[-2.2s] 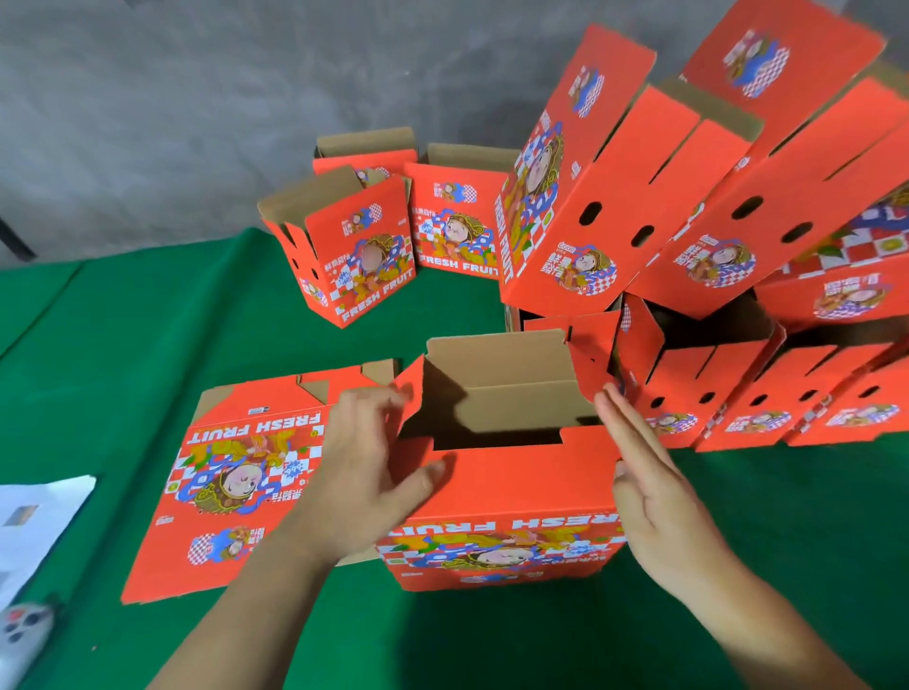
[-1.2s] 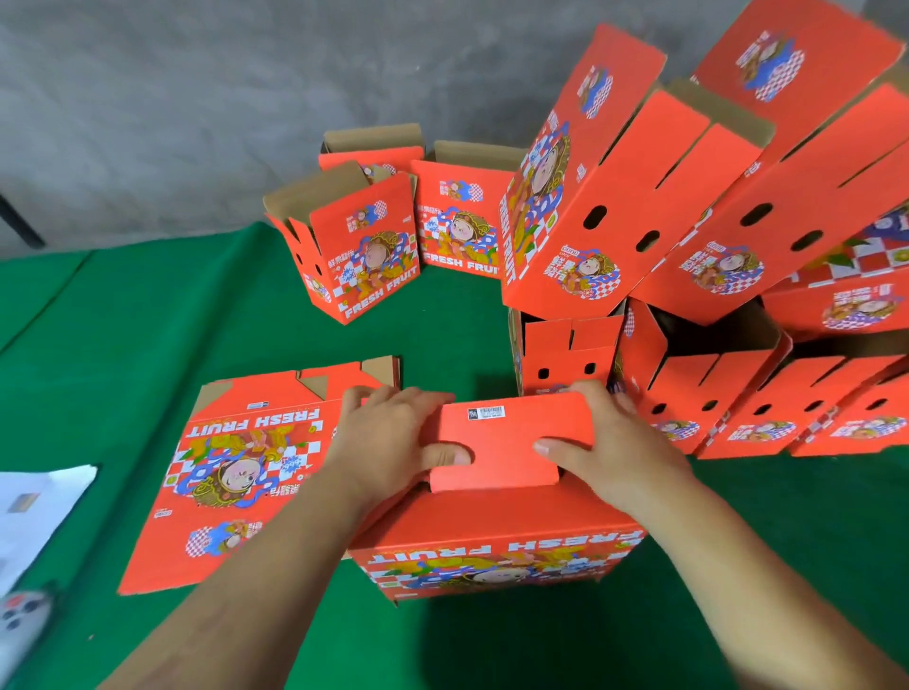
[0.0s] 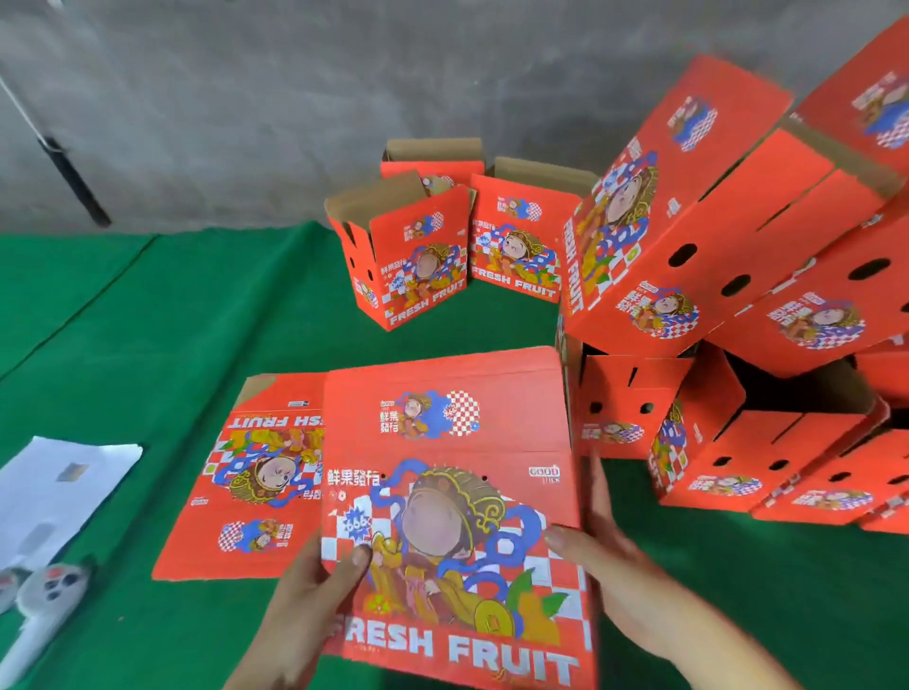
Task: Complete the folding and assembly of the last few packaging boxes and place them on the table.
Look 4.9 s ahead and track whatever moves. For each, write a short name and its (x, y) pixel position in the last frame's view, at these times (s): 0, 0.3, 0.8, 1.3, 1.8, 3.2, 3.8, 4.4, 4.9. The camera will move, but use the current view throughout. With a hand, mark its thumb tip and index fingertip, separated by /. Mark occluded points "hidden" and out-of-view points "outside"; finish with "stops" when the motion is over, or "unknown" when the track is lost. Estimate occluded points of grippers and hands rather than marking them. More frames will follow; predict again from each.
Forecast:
red fresh fruit cardboard box: (454, 512) (465, 397) (509, 293) (516, 259) (521, 271) stops
red fresh fruit cardboard box: (263, 477) (263, 477) (263, 477) (263, 477) (263, 477) (528, 487) (491, 490) (543, 555) (556, 586)
left hand: (371, 552)/(366, 530) (388, 429)/(377, 387) (422, 416)/(435, 395) (430, 434)/(433, 418) (406, 473)/(390, 444) (389, 574)/(365, 514) (463, 438)/(356, 380) (494, 441)/(503, 426) (518, 432)/(471, 408)
right hand: (537, 550)/(573, 448) (473, 462)/(573, 354) (457, 353)/(544, 333) (481, 308)/(551, 289) (411, 467)/(446, 454) (762, 495)/(734, 448) (605, 632)/(592, 590) (644, 664)/(598, 479) (572, 591)/(535, 473)

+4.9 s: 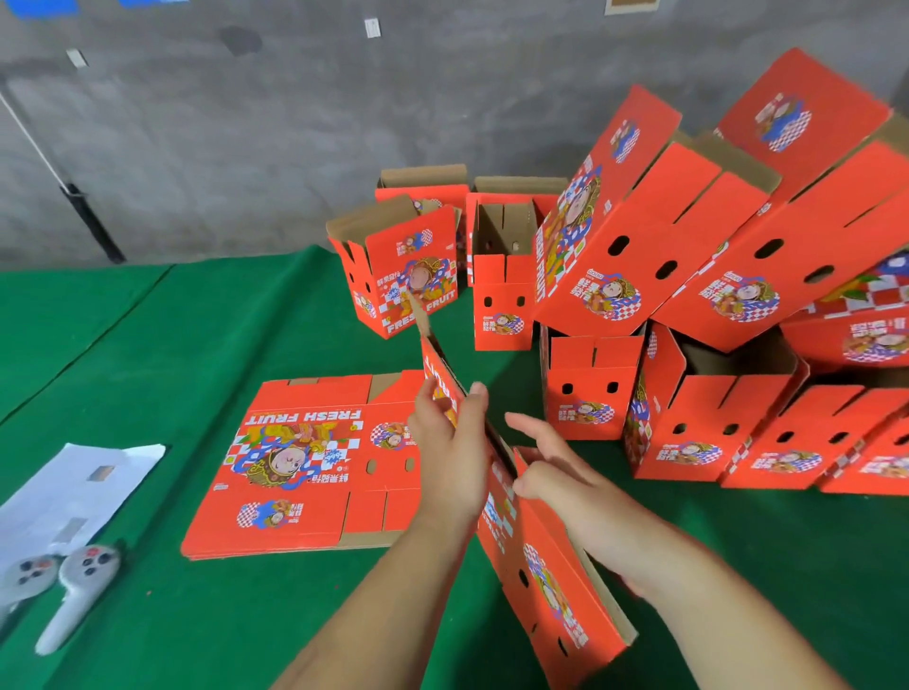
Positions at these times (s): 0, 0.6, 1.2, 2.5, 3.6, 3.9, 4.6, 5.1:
red fresh fruit cardboard box: (523, 519) (512, 518) (558, 514) (479, 474) (454, 446) (448, 466) (499, 477) (503, 478)
left hand: (477, 379)/(447, 375) (416, 369)/(455, 380) (447, 407)/(458, 389) (393, 458)/(352, 400) (354, 456)/(369, 386) (344, 443)/(371, 387) (399, 412)/(369, 355) (447, 425)/(412, 346)
right hand: (515, 486)/(492, 410) (458, 476)/(485, 452) (568, 447)/(556, 432) (572, 462)/(588, 436) (634, 457)/(624, 413) (526, 486)/(536, 451) (607, 464)/(607, 459) (602, 471)/(590, 421)

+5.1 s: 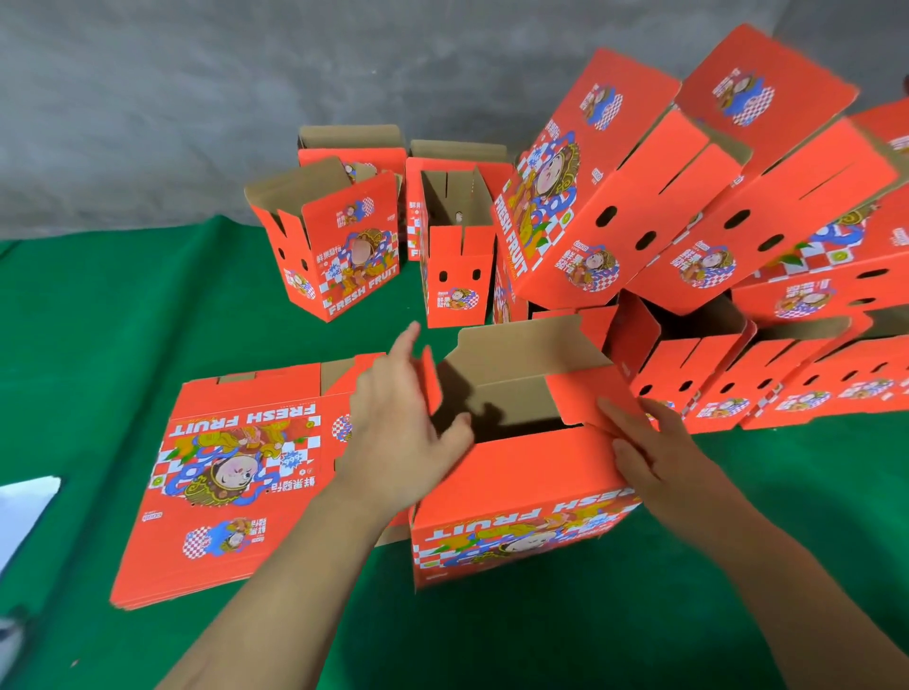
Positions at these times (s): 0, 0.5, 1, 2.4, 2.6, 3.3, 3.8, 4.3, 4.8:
red fresh fruit cardboard box: (523, 462) (528, 468) (523, 475) (394, 355) (437, 289) (474, 270) (476, 283) stops
red fresh fruit cardboard box: (256, 477) (256, 477) (256, 477) (256, 477) (256, 477) (256, 477) (256, 477) (327, 499) (409, 485)
left hand: (467, 416)/(412, 332) (482, 422)/(449, 353) (485, 422)/(455, 376) (346, 383)/(344, 374) (424, 340)/(399, 312) (459, 348)/(437, 307) (401, 382)/(407, 362) (404, 509)/(418, 469) (278, 485)/(273, 502)
right hand: (616, 442)/(603, 395) (593, 421)/(591, 401) (545, 422)/(598, 366) (439, 435)/(507, 335) (415, 423)/(509, 335) (494, 340)/(500, 329) (416, 403)/(425, 386) (427, 460)/(431, 467) (523, 456)/(507, 451)

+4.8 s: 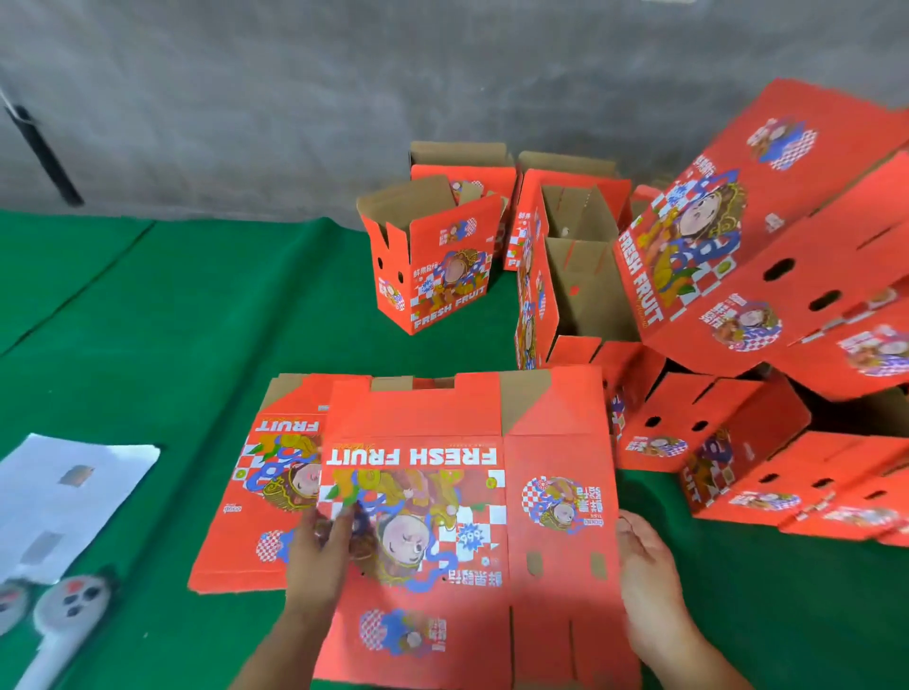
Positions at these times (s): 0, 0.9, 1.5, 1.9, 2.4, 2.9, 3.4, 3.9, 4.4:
red fresh fruit cardboard box: (476, 526) (588, 509) (581, 489) (594, 492) (566, 506) (571, 540) (602, 558) (587, 538) (576, 532)
left hand: (352, 506)/(342, 518) (444, 523)/(447, 519) (421, 498)/(456, 519) (373, 487)/(430, 501) (448, 453)/(474, 478) (506, 544)/(464, 410) (515, 472)/(491, 400) (411, 483)/(340, 430) (513, 534)/(527, 495)
right hand: (615, 531)/(596, 522) (814, 523)/(750, 515) (613, 521)/(652, 471) (639, 501)/(681, 469) (630, 531)/(679, 479) (678, 571)/(681, 547) (736, 572)/(714, 549) (731, 550)/(770, 617) (706, 527)/(885, 494)

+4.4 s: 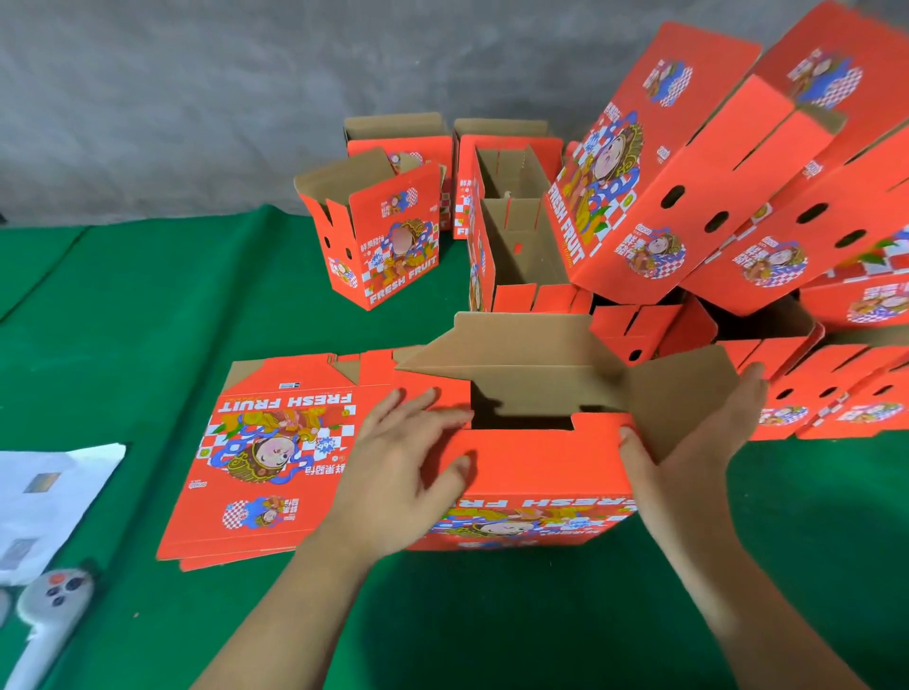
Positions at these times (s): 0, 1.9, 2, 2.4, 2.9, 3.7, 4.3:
red fresh fruit cardboard box: (518, 448) hidden (459, 425) (553, 118) (570, 176) stops
red fresh fruit cardboard box: (288, 455) (288, 455) (288, 455) (288, 455) (288, 455) (288, 455) (357, 437)

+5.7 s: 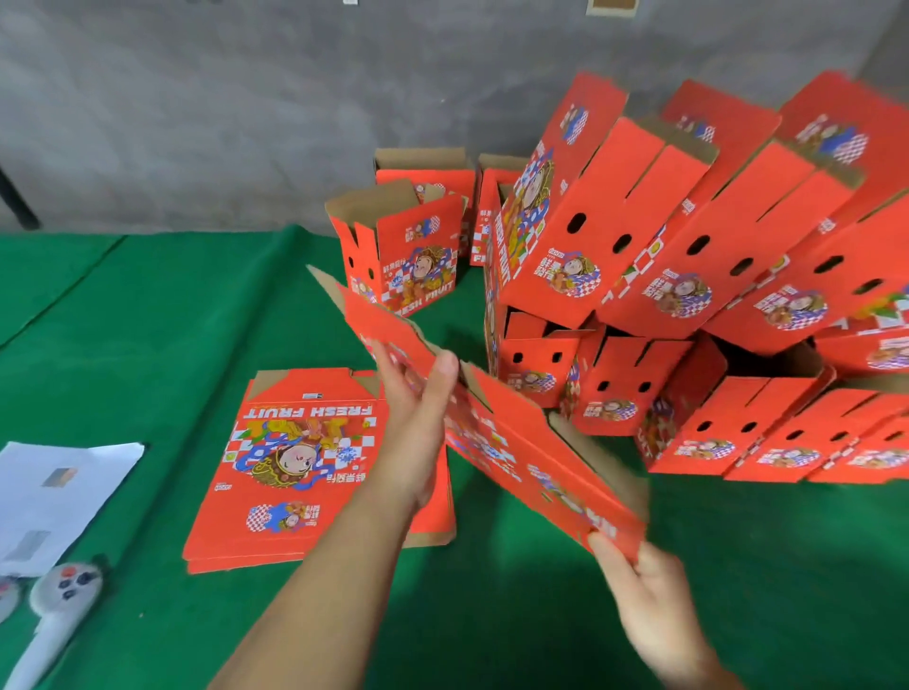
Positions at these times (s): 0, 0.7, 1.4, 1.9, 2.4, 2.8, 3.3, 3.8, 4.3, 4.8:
red fresh fruit cardboard box: (490, 427) (507, 509) (524, 504) (597, 478) (659, 495) (667, 488) (638, 473) (616, 459) (610, 447) (618, 465)
left hand: (460, 361)/(391, 327) (501, 357)/(518, 361) (495, 368)/(486, 386) (502, 357)/(500, 342) (578, 540)/(594, 480) (602, 527)/(597, 437) (481, 399)/(496, 380) (508, 417)/(478, 344) (536, 412)/(542, 388) (568, 391)/(549, 368)
right hand: (580, 540)/(576, 534) (491, 447)/(507, 366) (538, 448)/(562, 387) (675, 508)/(770, 435) (689, 451)/(674, 410) (669, 421)/(662, 410) (644, 395)/(646, 380) (620, 444)/(631, 401) (715, 427)/(770, 372) (710, 416)/(705, 445)

